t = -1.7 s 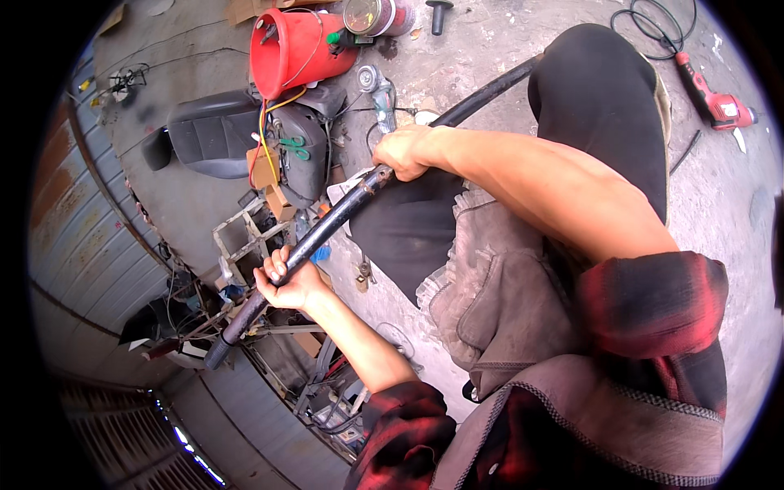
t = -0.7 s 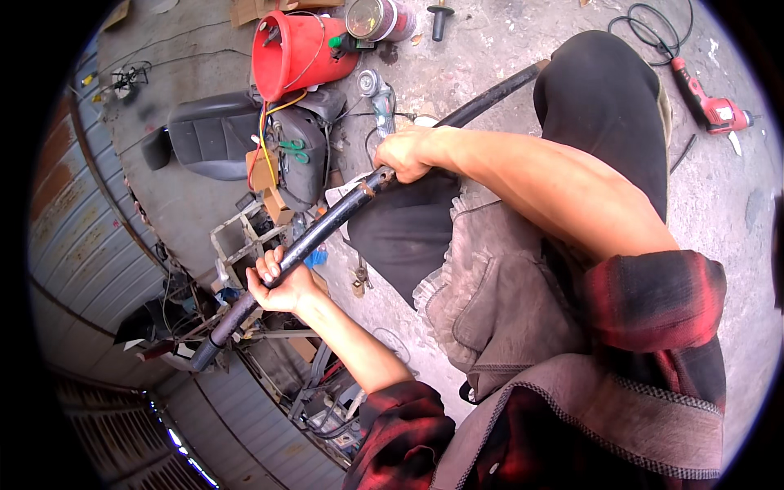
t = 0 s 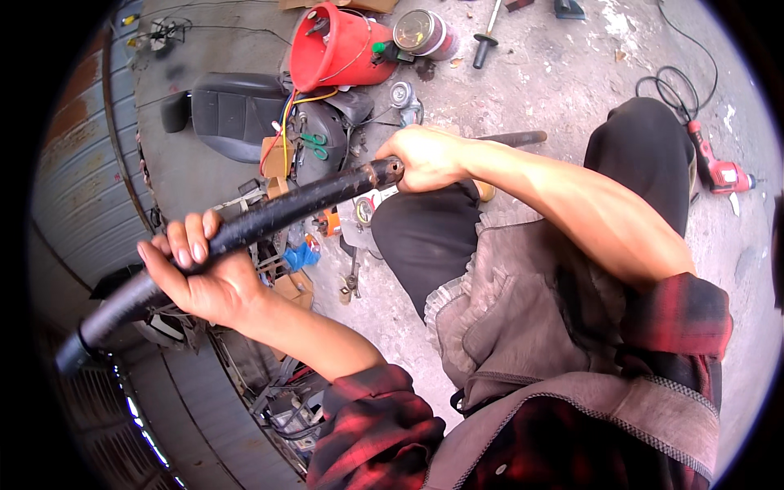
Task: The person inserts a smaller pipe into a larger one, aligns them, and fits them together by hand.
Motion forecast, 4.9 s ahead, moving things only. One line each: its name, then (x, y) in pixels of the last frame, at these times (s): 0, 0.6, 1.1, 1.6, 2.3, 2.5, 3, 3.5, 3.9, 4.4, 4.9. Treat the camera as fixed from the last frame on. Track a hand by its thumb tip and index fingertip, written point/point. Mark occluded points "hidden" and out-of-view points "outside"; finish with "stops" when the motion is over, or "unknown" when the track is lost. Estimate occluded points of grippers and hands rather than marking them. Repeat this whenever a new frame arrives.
thick black pipe with ribbed end grip: (233, 233) (239, 30) (253, 42) (265, 37) (299, 27) outside outside outside outside hidden hidden
thinner dark rusty metal pipe: (483, 142) (446, 118) (415, 100) (414, 93) (428, 124) (443, 122) (478, 132) (496, 128) (492, 130) (488, 131) hidden
left hand: (144, 246)/(167, 258) (367, 49)/(383, 46) (290, 73)/(356, 44) (302, 72)/(363, 50) (380, 84)/(401, 62) (436, 66)/(431, 49) (537, 59)/(520, 52) (557, 72)/(546, 68) (549, 67)/(537, 63) (548, 70)/(538, 62) (546, 77)/(535, 71)
right hand: (411, 182)/(391, 174) (432, 103)/(432, 81) (429, 119)/(425, 90) (423, 131)/(417, 121) (394, 27)/(400, 21) (361, 21)/outside outside outside outside outside outside

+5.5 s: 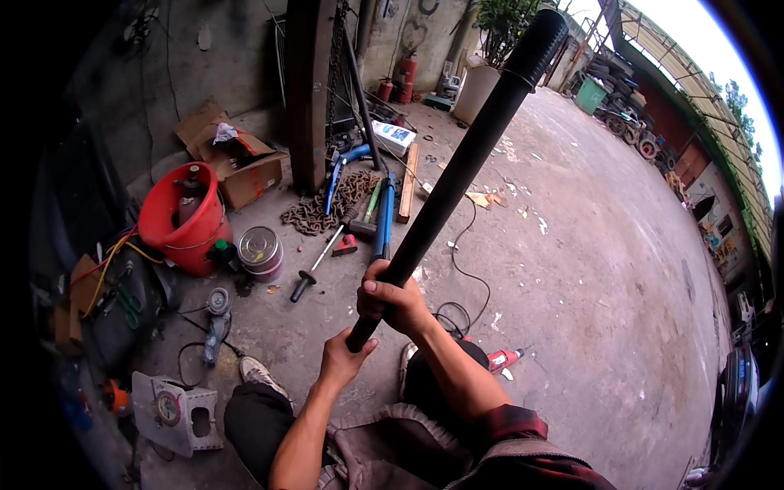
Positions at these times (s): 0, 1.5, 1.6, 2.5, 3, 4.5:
thick black pipe with ribbed end grip: (439, 206) (431, 213) (432, 214) (421, 237) (412, 251) (405, 270)
left hand: (375, 342)/(364, 337) (378, 346)/(361, 349) (379, 346)/(363, 348) (376, 346)/(359, 348) (383, 350)/(367, 350) (365, 364)/(349, 361)
right hand: (368, 284)/(372, 288) (373, 273)/(376, 276) (374, 273)/(377, 276) (386, 254)/(390, 259) (385, 263)/(386, 263) (376, 280)/(381, 283)

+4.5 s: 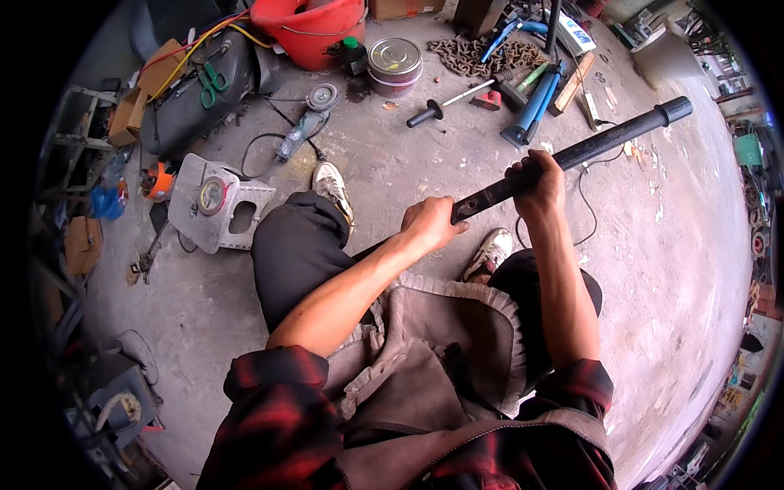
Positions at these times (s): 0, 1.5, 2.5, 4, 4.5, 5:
thick black pipe with ribbed end grip: (566, 159) (562, 163) (567, 166) (520, 153) (501, 189) (475, 220)
thinner dark rusty metal pipe: (382, 246) (383, 245) (379, 245) hidden hidden (357, 274)
left hand: (465, 227)/(449, 215) (457, 234)/(439, 225) (455, 231)/(447, 220) (424, 243)/(417, 228) (416, 260)/(410, 245) (405, 264)/(400, 252)
right hand: (531, 150)/(533, 156) (519, 160)/(521, 167) (524, 158)/(525, 163) (470, 166)/(475, 171) (456, 203)/(458, 206) (443, 223)/(447, 229)

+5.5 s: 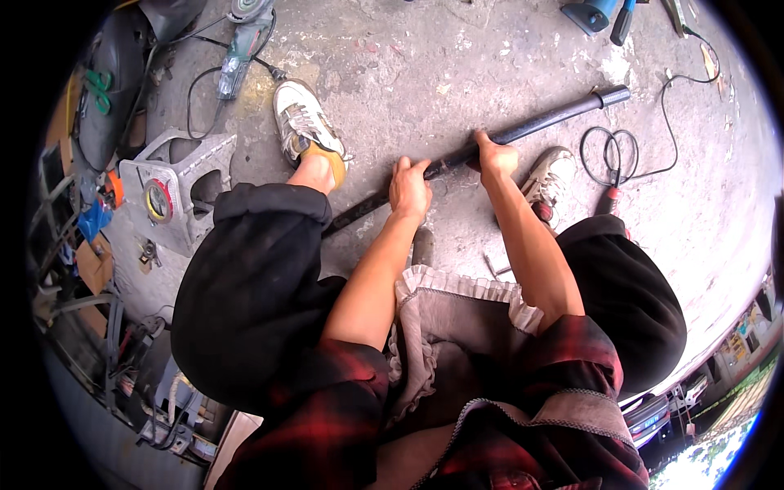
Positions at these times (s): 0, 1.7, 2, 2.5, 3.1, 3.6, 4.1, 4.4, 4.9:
thick black pipe with ribbed end grip: (524, 129) (512, 119) (510, 119) (513, 116) (511, 110) stops
right hand: (475, 133)/(484, 147) (463, 135)/(470, 158) (462, 135)/(469, 158) (469, 136)/(473, 150) (462, 131)/(475, 144) (461, 130)/(484, 140) (463, 129)/(485, 138) (462, 126)/(484, 134) (462, 127)/(479, 133)

